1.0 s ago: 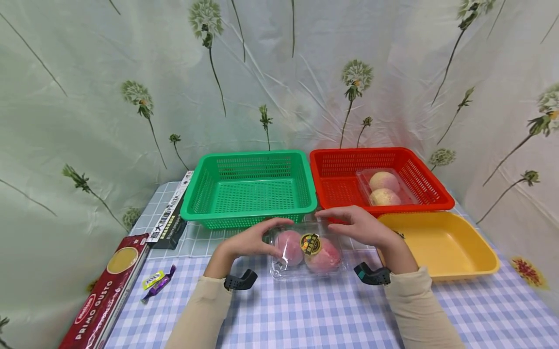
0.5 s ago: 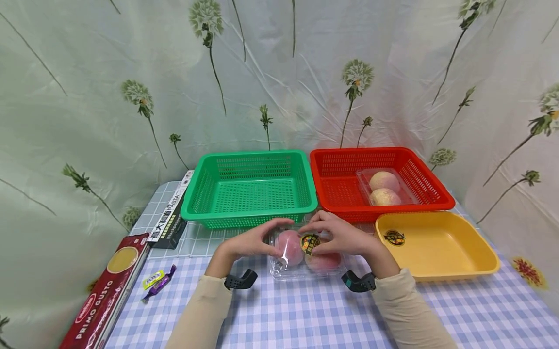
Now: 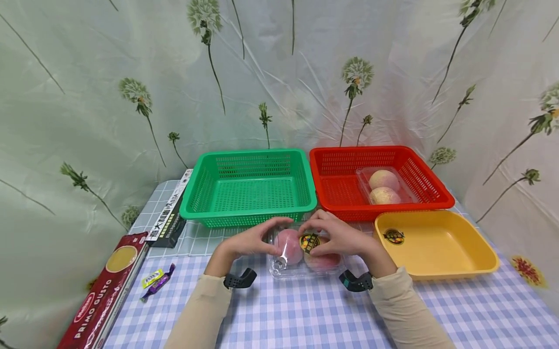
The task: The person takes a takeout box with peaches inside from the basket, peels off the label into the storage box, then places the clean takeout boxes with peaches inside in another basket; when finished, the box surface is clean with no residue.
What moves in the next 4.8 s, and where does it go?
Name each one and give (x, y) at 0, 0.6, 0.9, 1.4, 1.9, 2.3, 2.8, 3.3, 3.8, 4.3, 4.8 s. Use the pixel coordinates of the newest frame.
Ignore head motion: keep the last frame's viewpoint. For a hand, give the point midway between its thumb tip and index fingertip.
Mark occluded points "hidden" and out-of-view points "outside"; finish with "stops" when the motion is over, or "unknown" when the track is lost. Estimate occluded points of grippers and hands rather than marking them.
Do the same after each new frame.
round black and yellow label sticker: (309, 242) (310, 240) (309, 239) (307, 237) (310, 241) (310, 242) (314, 238) (317, 233) (345, 215) (387, 206) (414, 223)
right hand: (302, 247) (303, 248) (307, 249) (308, 243) (306, 241) (302, 241) (307, 236) (314, 226) (343, 207) (386, 203) (411, 220)

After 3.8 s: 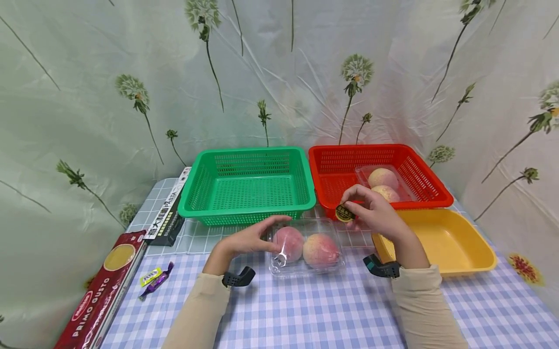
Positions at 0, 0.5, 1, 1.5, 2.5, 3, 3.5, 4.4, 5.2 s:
clear plastic box of two peaches: (306, 246) (305, 246) (304, 246) (305, 246) (305, 246) (310, 247) (310, 253) (325, 212) (342, 173)
round black and yellow label sticker: (344, 213) (386, 204) (413, 222) (416, 233) stops
left hand: (284, 235) (284, 235) (284, 236) (284, 235) (285, 233) (289, 228) (290, 234) (291, 197) (325, 162)
right hand: (342, 206) (385, 202) (410, 218) (416, 229) (435, 213) (450, 191) (438, 192) stops

